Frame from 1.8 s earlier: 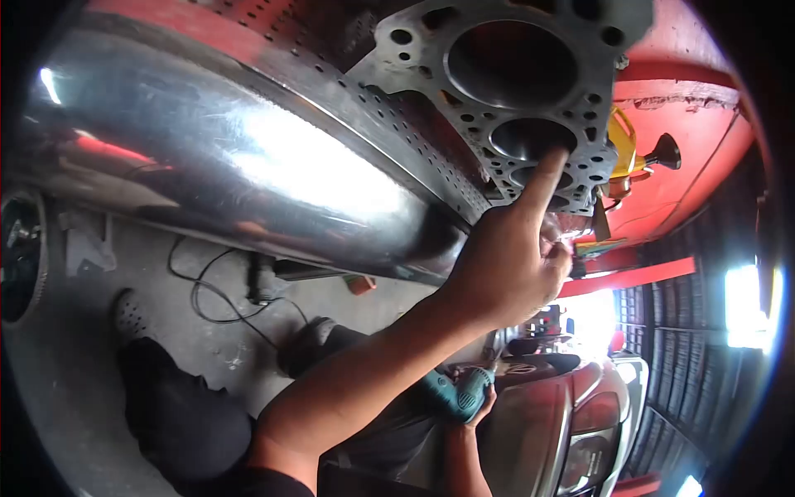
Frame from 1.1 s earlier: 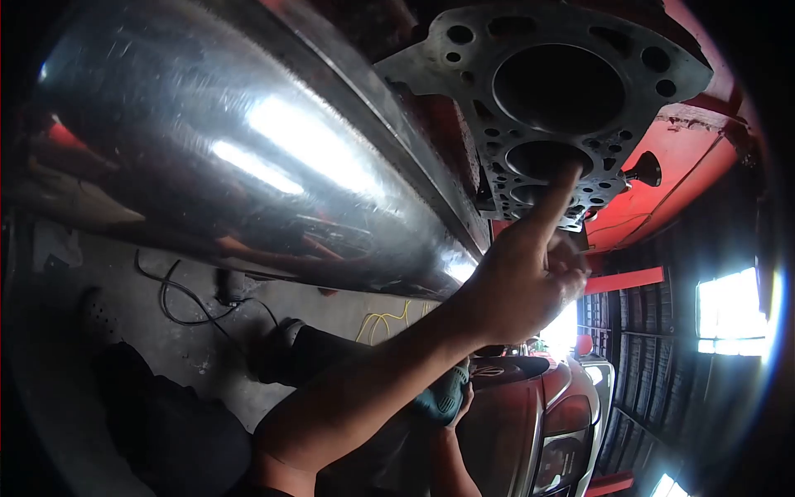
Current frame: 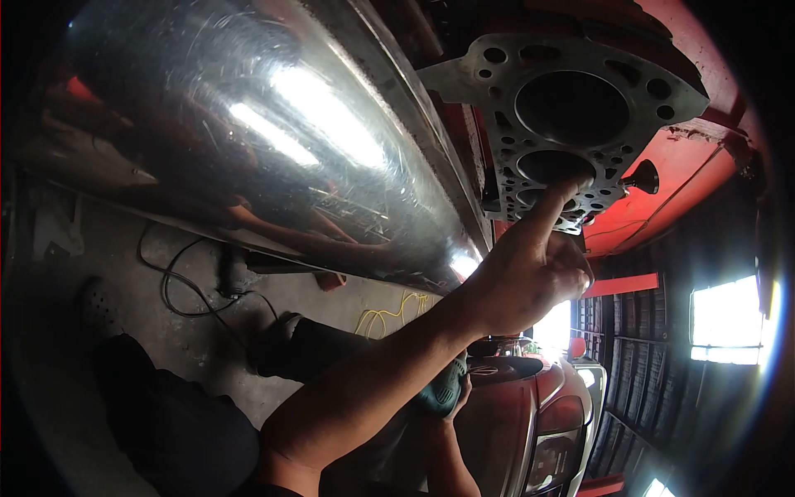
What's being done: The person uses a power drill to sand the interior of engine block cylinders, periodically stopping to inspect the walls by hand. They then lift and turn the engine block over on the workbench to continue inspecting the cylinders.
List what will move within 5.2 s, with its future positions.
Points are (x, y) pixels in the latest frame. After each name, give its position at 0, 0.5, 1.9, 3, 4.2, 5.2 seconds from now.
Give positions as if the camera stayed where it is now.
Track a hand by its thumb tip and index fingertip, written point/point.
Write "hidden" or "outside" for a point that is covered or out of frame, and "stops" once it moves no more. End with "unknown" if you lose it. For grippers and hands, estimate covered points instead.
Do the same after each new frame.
teal power drill with sanding attachment: (442, 390) (443, 390) (441, 392) (443, 390) (437, 390) (488, 420)
left hand: (577, 284)/(569, 178) (574, 286)/(569, 183) (585, 288)/(573, 185) (582, 278)/(567, 177) (571, 294)/(576, 203) (402, 443)/(403, 437)
right hand: (471, 376)/(443, 362) (472, 376)/(449, 358) (470, 375)/(448, 362) (470, 376)/(447, 363) (472, 381)/(448, 364) (577, 395)/(486, 362)

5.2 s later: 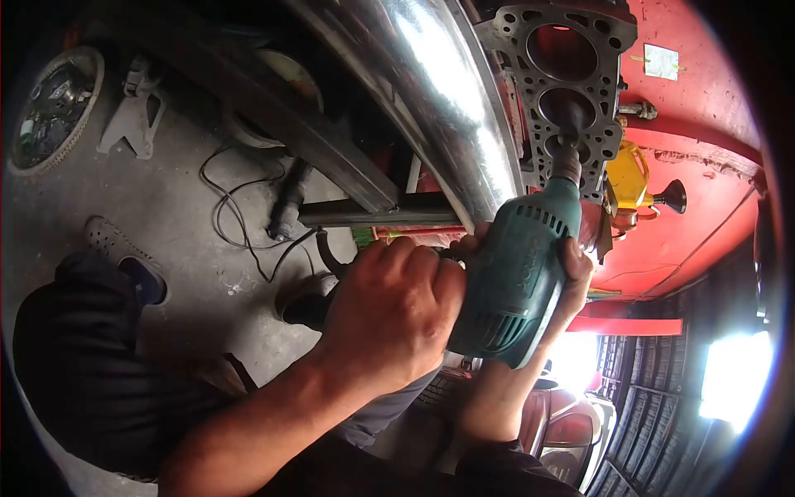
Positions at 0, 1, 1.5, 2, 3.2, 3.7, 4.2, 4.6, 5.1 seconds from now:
teal power drill with sanding attachment: (519, 271) (532, 248) (532, 254) (544, 266) (547, 275) (521, 302) (494, 370) (462, 369) (463, 381)
left hand: (433, 308)/(437, 290) (448, 293)/(457, 268) (454, 302)/(463, 270) (468, 310)/(468, 292) (466, 325)/(475, 300) (443, 355)/(450, 320) (488, 315)/(508, 240) (602, 199)/(575, 128) (586, 190)/(565, 122)
right hand: (597, 246)/(515, 211) (586, 219)/(524, 199) (586, 222)/(523, 204) (598, 234)/(536, 211) (602, 242)/(535, 223) (555, 303)/(509, 256) (519, 364)/(501, 344) (484, 360)/(472, 345) (486, 353)/(473, 338)

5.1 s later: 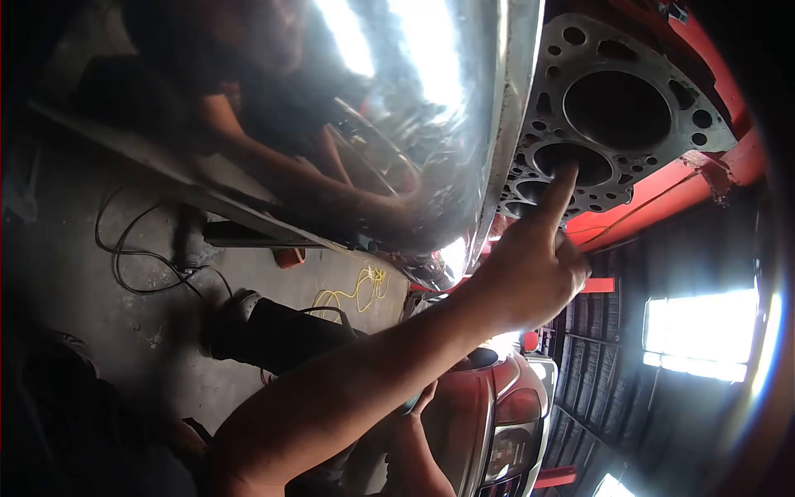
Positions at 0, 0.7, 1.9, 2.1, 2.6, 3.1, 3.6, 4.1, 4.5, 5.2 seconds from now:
teal power drill with sanding attachment: (411, 403) (410, 405) (410, 396) (407, 392) (404, 391) (400, 384) (414, 402) (410, 398) (410, 396) (442, 406)
left hand: (574, 276)/(557, 166) (553, 267)/(532, 168) (544, 323)/(571, 233) (488, 344)/(516, 270) (586, 256)/(582, 165) (356, 367)/(346, 357) (581, 270)/(577, 171) (582, 279)/(574, 180) (582, 270)/(577, 181) (387, 445)/(415, 395)
right hand: (430, 373)/(414, 356) (430, 373)/(415, 353) (431, 376)/(415, 359) (431, 377)/(417, 362) (434, 380)/(415, 367) (428, 372)/(409, 358) (435, 371)/(416, 353) (431, 371)/(415, 354) (431, 372)/(411, 356) (475, 385)/(441, 368)

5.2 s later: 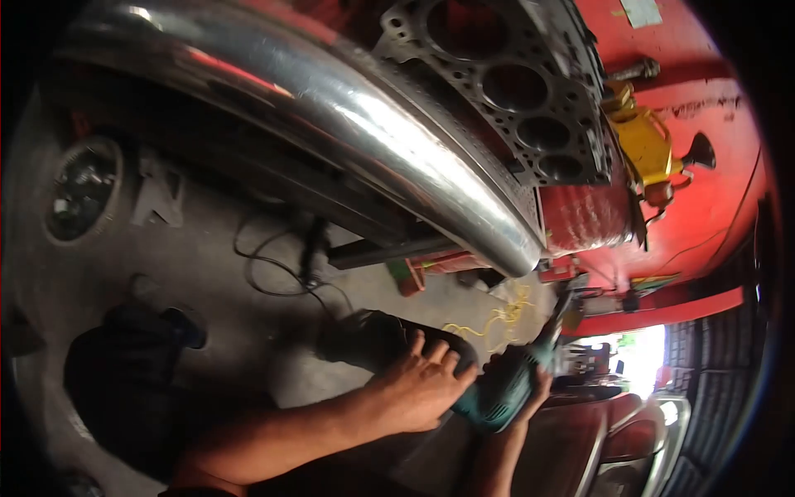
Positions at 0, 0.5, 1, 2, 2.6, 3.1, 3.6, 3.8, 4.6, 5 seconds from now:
teal power drill with sanding attachment: (504, 385) (479, 342) (495, 253) (505, 217) (502, 227) (513, 212) (500, 231) (506, 211) (498, 208) (499, 227)
left hand: (436, 416)/(472, 362) (391, 408)/(412, 381) (420, 328)/(434, 295) (426, 301)/(438, 263) (424, 311)/(438, 271) (436, 287)/(451, 245) (428, 318)/(439, 278) (435, 293)/(450, 252) (432, 290)/(443, 247) (432, 316)/(441, 276)
right hand: (547, 368)/(512, 348) (543, 306)/(461, 288) (578, 238)/(490, 206) (587, 244)/(506, 194) (585, 254)/(504, 207) (588, 244)/(514, 193) (577, 273)/(494, 210) (578, 247)/(495, 187) (573, 233)/(489, 181) (575, 257)/(488, 201)

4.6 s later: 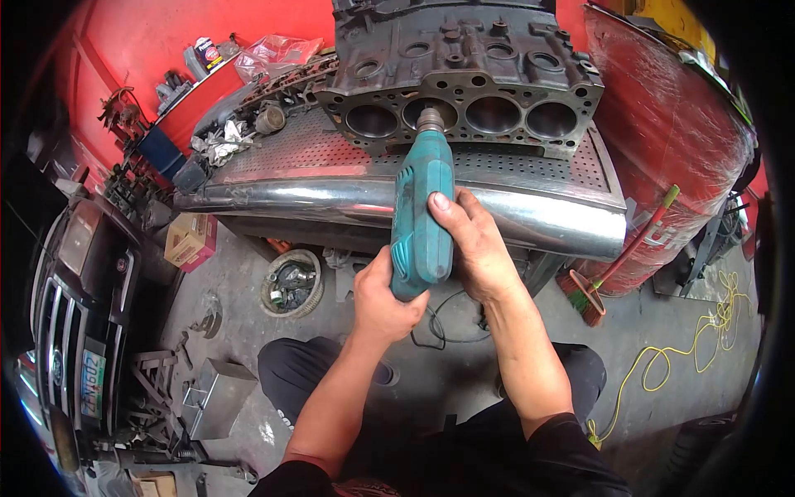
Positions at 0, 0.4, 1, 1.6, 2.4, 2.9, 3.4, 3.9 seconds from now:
teal power drill with sanding attachment: (424, 209) (417, 222) (431, 260) (583, 392) (594, 393) stops
left hand: (423, 281)/(411, 250) (419, 297)/(405, 267) (409, 329)/(398, 277) (460, 163)/(443, 125) (473, 140)/(472, 113) (450, 153)/(449, 103) (444, 133)/(461, 98) (446, 155)/(452, 102)
right hand: (432, 195)/(430, 193) (421, 212)/(425, 207) (410, 258)/(414, 233) (605, 395)/(607, 359) (622, 369)/(610, 343) (626, 364)/(611, 348) (624, 369)/(612, 345) (621, 360)/(610, 344)

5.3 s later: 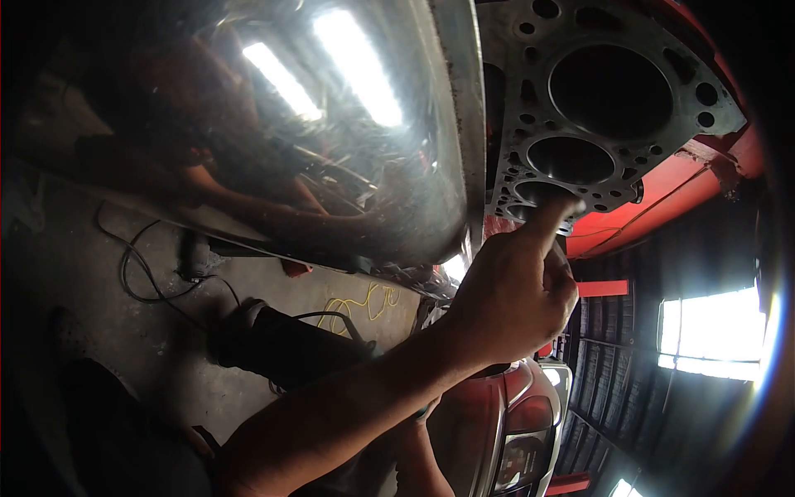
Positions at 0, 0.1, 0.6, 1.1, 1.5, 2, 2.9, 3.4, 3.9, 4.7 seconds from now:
teal power drill with sanding attachment: (422, 410) (422, 408) (413, 412) (401, 416) (199, 368) (183, 350) (425, 380) hidden hidden hidden
gray four-cylinder engine block: (591, 127) (591, 127) (591, 127) (591, 127) (591, 127) (600, 135) (414, 34) (408, 88) (528, 137) (597, 58)
right hand: (437, 380)/(421, 358) (438, 379)/(422, 357) (437, 380)/(420, 359) (424, 408)/(398, 380) (202, 355)/(192, 345) (185, 347)/(180, 342) (461, 198)/(459, 189) (458, 247)/(450, 230) (554, 273)/(553, 267) (596, 123)/(578, 121)

